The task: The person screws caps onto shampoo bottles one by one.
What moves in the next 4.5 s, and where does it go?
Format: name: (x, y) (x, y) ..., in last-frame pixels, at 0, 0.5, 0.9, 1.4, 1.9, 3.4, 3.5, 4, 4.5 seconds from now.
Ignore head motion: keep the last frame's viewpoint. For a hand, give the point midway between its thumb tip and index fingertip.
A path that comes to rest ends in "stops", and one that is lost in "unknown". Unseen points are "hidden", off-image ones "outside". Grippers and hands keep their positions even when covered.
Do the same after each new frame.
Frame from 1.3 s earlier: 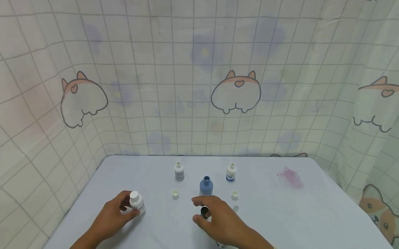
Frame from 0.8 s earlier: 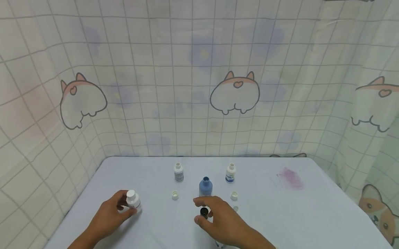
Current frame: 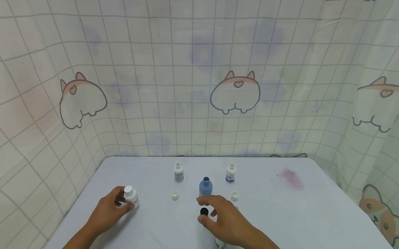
white capped bottle with label: (131, 196) (129, 194) (129, 192) (127, 190) (127, 188) (125, 185) (125, 184) stops
left hand: (135, 194) (134, 192) (132, 190) (131, 189) (131, 188) (129, 183) stops
right hand: (197, 206) (199, 205) (201, 204) (204, 204) (206, 204) (213, 202) stops

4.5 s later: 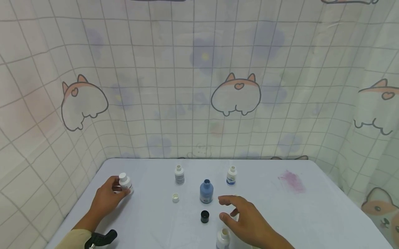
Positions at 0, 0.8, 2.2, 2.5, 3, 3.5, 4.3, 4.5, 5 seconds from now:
left hand: (128, 182) (128, 183) (123, 189) (123, 194) (133, 198) (148, 198) (167, 202) (171, 204) (183, 210)
right hand: (217, 204) (219, 204) (228, 205) (228, 205) (231, 205) (233, 207) (240, 213) (241, 214) (244, 219)

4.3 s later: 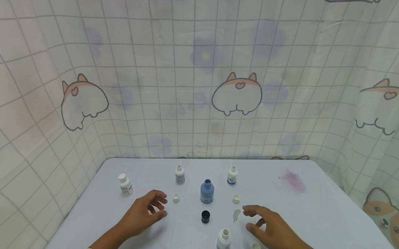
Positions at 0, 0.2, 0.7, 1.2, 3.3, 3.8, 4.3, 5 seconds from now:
white screw cap: (256, 246) (256, 246) (256, 246) (256, 246) (256, 246) (256, 243) (253, 238) (248, 234)
left hand: (168, 202) (172, 204) (183, 210) (190, 215) (211, 232) (214, 234) (216, 234) (222, 234)
right hand: (241, 214) (242, 215) (245, 220) (248, 225) (251, 243) (250, 242) (248, 234) (243, 230)

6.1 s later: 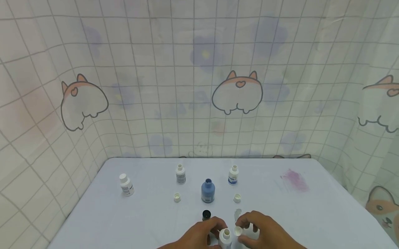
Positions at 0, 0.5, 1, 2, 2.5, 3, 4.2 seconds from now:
white screw cap: (238, 232) (235, 232) (235, 231) (229, 229) stops
right hand: (235, 228) (232, 229) (232, 227) (225, 224) stops

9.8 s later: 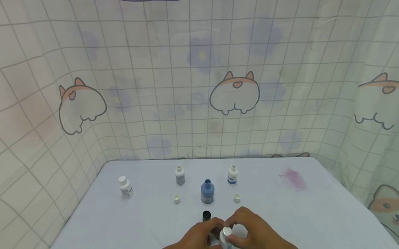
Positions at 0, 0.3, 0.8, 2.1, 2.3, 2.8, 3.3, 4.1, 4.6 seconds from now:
white shampoo bottle: (225, 241) (225, 241) (225, 240) (225, 240) (225, 240) (225, 240) (222, 237) (210, 226) (200, 219)
white screw cap: (227, 231) (227, 232) (227, 231) (227, 231) (227, 231) (227, 231) (223, 227) (210, 216) (199, 209)
left hand: (225, 234) (225, 233) (225, 233) (224, 233) (224, 233) (225, 233) (221, 230) (209, 220) (200, 214)
right hand: (223, 227) (224, 227) (224, 227) (223, 227) (223, 227) (223, 227) (224, 225) (228, 219) (229, 218)

